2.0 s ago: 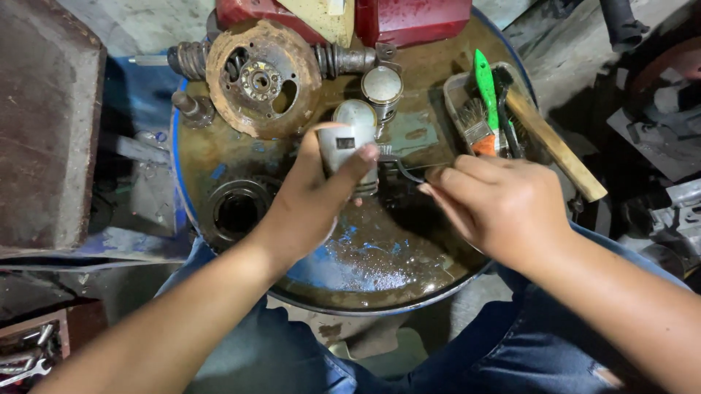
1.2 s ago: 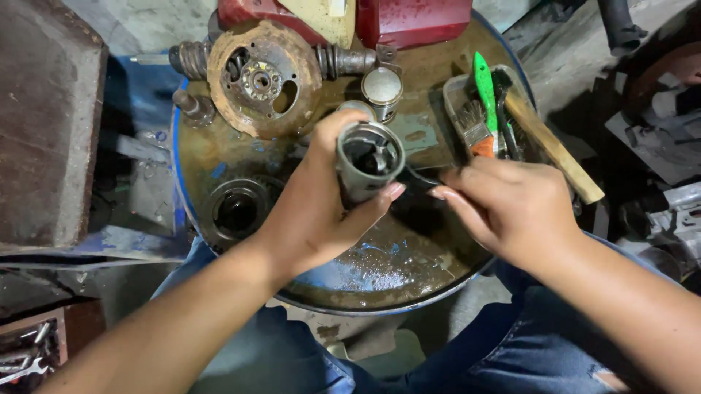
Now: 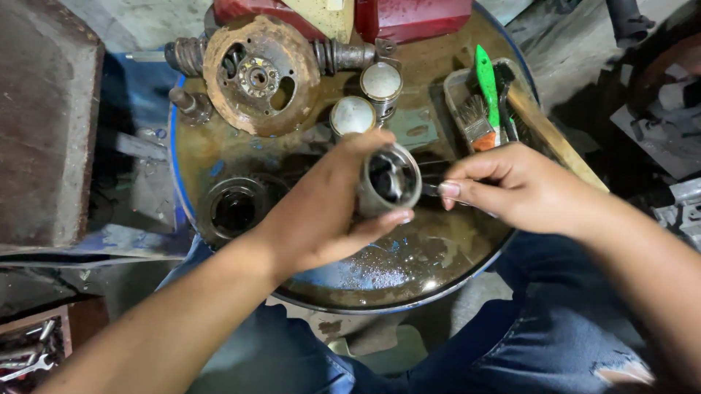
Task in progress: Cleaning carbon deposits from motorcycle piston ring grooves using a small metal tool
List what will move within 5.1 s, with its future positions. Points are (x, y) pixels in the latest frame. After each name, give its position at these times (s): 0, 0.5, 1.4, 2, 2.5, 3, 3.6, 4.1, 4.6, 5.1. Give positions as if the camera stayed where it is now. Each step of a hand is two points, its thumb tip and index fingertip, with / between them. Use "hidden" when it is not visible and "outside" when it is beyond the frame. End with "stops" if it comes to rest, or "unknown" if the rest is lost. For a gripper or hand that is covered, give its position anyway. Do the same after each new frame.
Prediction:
silver piston with rectangular skirt window: (387, 181) (377, 158) (372, 163) (372, 173) (412, 230) (379, 164) (383, 190) (391, 193) (377, 177) (408, 242)
small black wire brush: (440, 190) (438, 180) (416, 199) (425, 166) (455, 223) (430, 184) (424, 207) (434, 204) (424, 183) (455, 234)
left hand: (404, 221)/(392, 143) (408, 181)/(379, 130) (394, 196)/(380, 125) (390, 166)/(380, 141) (418, 277)/(435, 189) (396, 172)/(380, 126) (400, 240)/(393, 150) (422, 240)/(406, 159) (411, 197)/(380, 155) (407, 229)/(431, 211)
right hand: (452, 192)/(445, 205) (442, 189)/(458, 189) (422, 203)/(433, 226) (433, 173)/(442, 160) (464, 226)/(472, 252) (432, 192)/(453, 193) (421, 214)/(415, 231) (431, 215)/(418, 220) (427, 195)/(444, 190) (446, 229)/(450, 266)

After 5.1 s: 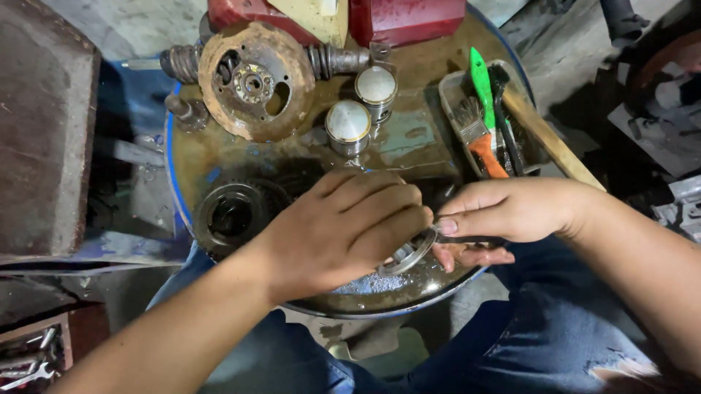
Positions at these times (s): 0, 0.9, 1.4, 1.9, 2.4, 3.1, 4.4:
silver piston with rectangular skirt window: (403, 247) (376, 183) (367, 197) (357, 192) (367, 189) (358, 186) (357, 166)
small black wire brush: (451, 238) (423, 191) (417, 193) (404, 209) (416, 208) (405, 204) (409, 191)
left hand: (402, 234)/(425, 216) (405, 206)/(388, 165) (397, 189)/(379, 185) (375, 218)/(363, 177) (396, 217)/(370, 172) (392, 173)/(359, 182) (392, 150)/(364, 142)
right hand: (441, 232)/(447, 270) (430, 200)/(452, 198) (450, 186)/(432, 177) (407, 212)/(415, 235) (416, 214)/(443, 237) (406, 218)/(437, 214) (413, 208)/(441, 202)

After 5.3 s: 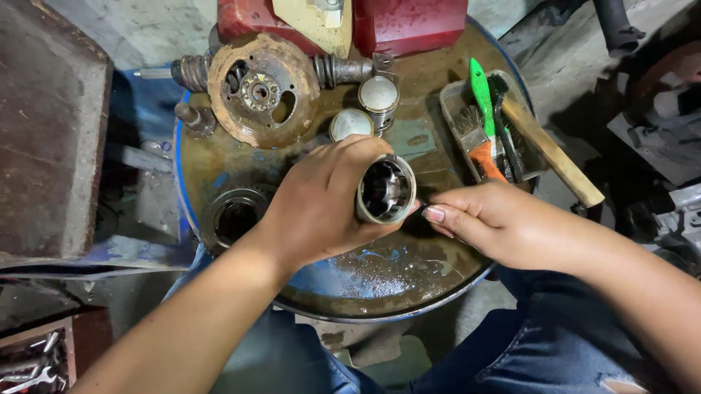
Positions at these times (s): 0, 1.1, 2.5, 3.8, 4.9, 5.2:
silver piston with rectangular skirt window: (383, 190) (380, 168) (362, 157) (361, 156) (363, 157) (358, 161)
small black wire brush: (425, 210) (423, 194) (414, 183) (418, 182) (421, 184) (415, 187)
left hand: (409, 214)/(386, 153) (411, 193)/(376, 132) (394, 150)/(362, 133) (395, 147)/(365, 132) (399, 152)/(364, 133) (389, 145)/(363, 140)
right hand: (431, 218)/(462, 238) (430, 202)/(453, 230) (420, 196)/(445, 199) (423, 195)/(456, 198) (425, 199)/(458, 203) (420, 202)/(455, 201)

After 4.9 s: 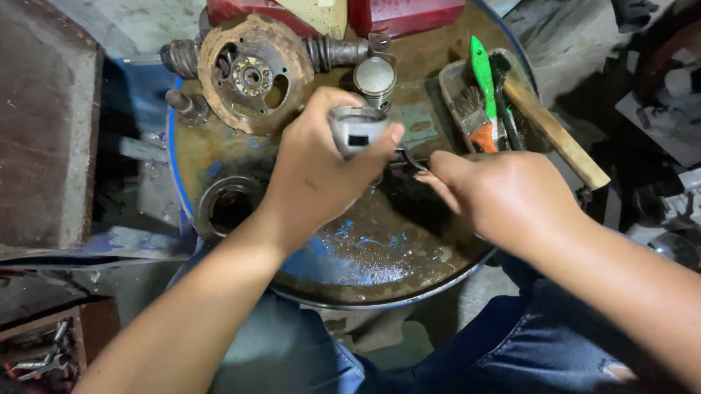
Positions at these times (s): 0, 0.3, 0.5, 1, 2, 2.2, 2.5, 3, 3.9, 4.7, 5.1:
silver piston with rectangular skirt window: (359, 140) (354, 145) (362, 139) (359, 124) (301, 144) (319, 150) (351, 165) (355, 175) (334, 171) (328, 178) (334, 183)
small black wire brush: (421, 169) (415, 172) (416, 174) (421, 156) (438, 150) (440, 150) (449, 144) (460, 150) (468, 166) stops
left hand: (396, 134)/(360, 115) (387, 127)/(360, 124) (396, 155)/(360, 108) (393, 131)/(354, 98) (311, 105)/(322, 106) (323, 108)/(345, 112) (359, 121)/(367, 139) (348, 120)/(375, 150) (332, 113)/(363, 142) (321, 115)/(366, 151) (335, 141)/(373, 157)
right hand: (425, 183)/(459, 187) (420, 187)/(457, 186) (420, 184)/(450, 210) (426, 173)/(452, 173) (445, 162)/(474, 180) (446, 164)/(465, 180) (458, 158)/(471, 178) (469, 162)/(474, 185) (472, 179)/(501, 190) (470, 186)/(497, 189) (468, 188)/(491, 189)

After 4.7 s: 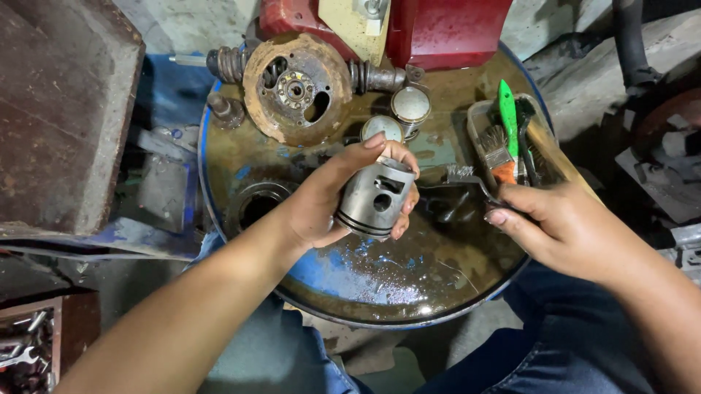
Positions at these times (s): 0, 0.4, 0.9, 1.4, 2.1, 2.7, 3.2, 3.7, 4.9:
silver piston with rectangular skirt window: (376, 198) (382, 204) (382, 198) (384, 186) (399, 198) (400, 200) (409, 206) (416, 206) (405, 175)
small black wire brush: (493, 201) (495, 199) (495, 188) (499, 182) (502, 196) (528, 129) (519, 135) (515, 135) (510, 145)
left hand: (380, 139)/(413, 178) (392, 165)/(419, 184) (405, 156)/(396, 174) (422, 200)/(406, 175) (434, 240)/(417, 197) (430, 241)/(416, 185) (436, 235)/(431, 179) (404, 220)/(430, 176) (406, 194)/(416, 138)
right hand: (494, 221)/(519, 226) (493, 222)/(513, 226) (503, 204)/(512, 222) (504, 196)/(491, 186) (500, 200)/(494, 191) (542, 148)/(529, 122) (527, 154)/(511, 127) (524, 156)/(509, 124) (511, 168)/(504, 141)

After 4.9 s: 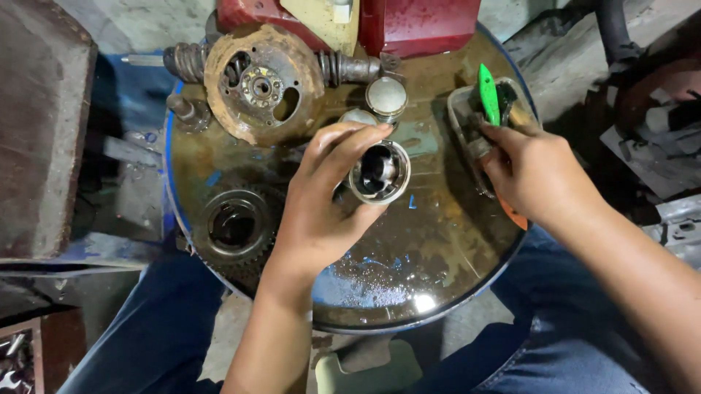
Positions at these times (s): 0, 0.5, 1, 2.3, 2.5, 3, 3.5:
silver piston with rectangular skirt window: (377, 173) (399, 186) (398, 184) (393, 180) stops
small black wire brush: (490, 131) (484, 130) (485, 132) (493, 126) (496, 117) (492, 129) (495, 124)
left hand: (380, 192)/(384, 133) (403, 197)/(405, 148) (405, 192)/(404, 146) (406, 194)/(391, 141) (406, 192)/(392, 140) (405, 194)/(391, 145) (403, 191)/(387, 146)
right hand: (491, 156)/(483, 127) (484, 166)/(483, 126) (488, 168)/(484, 128) (509, 156)/(494, 126) (515, 148)/(499, 117) (502, 161)/(493, 127) (508, 155)/(496, 124)

